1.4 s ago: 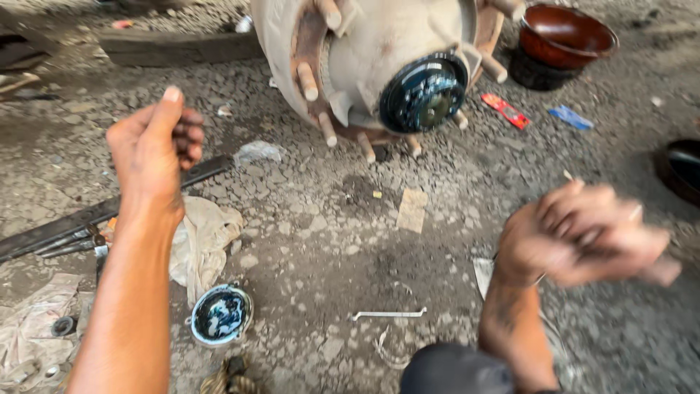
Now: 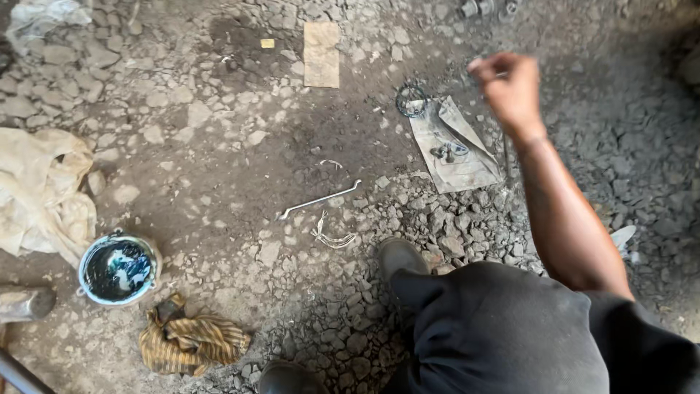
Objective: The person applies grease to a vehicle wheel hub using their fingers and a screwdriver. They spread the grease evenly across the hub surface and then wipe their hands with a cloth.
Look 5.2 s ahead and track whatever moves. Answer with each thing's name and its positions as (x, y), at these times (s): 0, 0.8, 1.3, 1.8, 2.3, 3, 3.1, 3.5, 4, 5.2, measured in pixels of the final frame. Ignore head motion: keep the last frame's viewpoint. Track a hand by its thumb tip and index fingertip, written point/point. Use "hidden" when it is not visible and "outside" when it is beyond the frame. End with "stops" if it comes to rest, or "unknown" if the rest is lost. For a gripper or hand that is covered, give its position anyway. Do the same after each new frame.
long screwdriver with dark green handle: (506, 153) hidden hidden (217, 227) (459, 191) (453, 155) (451, 150) (328, 176) (171, 216) hidden
dark greasy ring: (411, 101) (419, 96) (198, 178) hidden hidden hidden hidden hidden hidden hidden
right hand: (478, 62)/(477, 70) (431, 91)/(426, 89) (205, 173)/(210, 164) (205, 134)/(221, 146) (437, 138)/(434, 154) (438, 165)/(441, 151) (440, 160)/(440, 148) (343, 174)/(341, 160) (175, 215)/(170, 198) unknown

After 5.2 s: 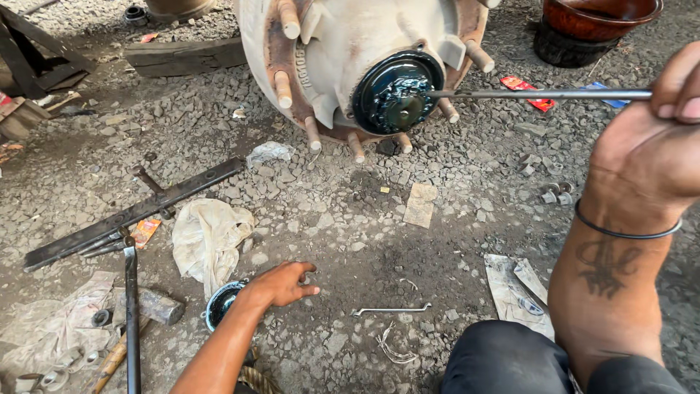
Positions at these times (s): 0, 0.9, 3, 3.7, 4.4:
long screwdriver with dark green handle: (580, 94) (580, 83) hidden (487, 299) (487, 299)
left hand: (317, 292)/(314, 267) (317, 286)/(314, 261) (308, 271)/(303, 253) (286, 307)/(280, 284) (226, 338)/(223, 311)
right hand: (618, 86)/(602, 102) (585, 73)/(580, 81) unknown

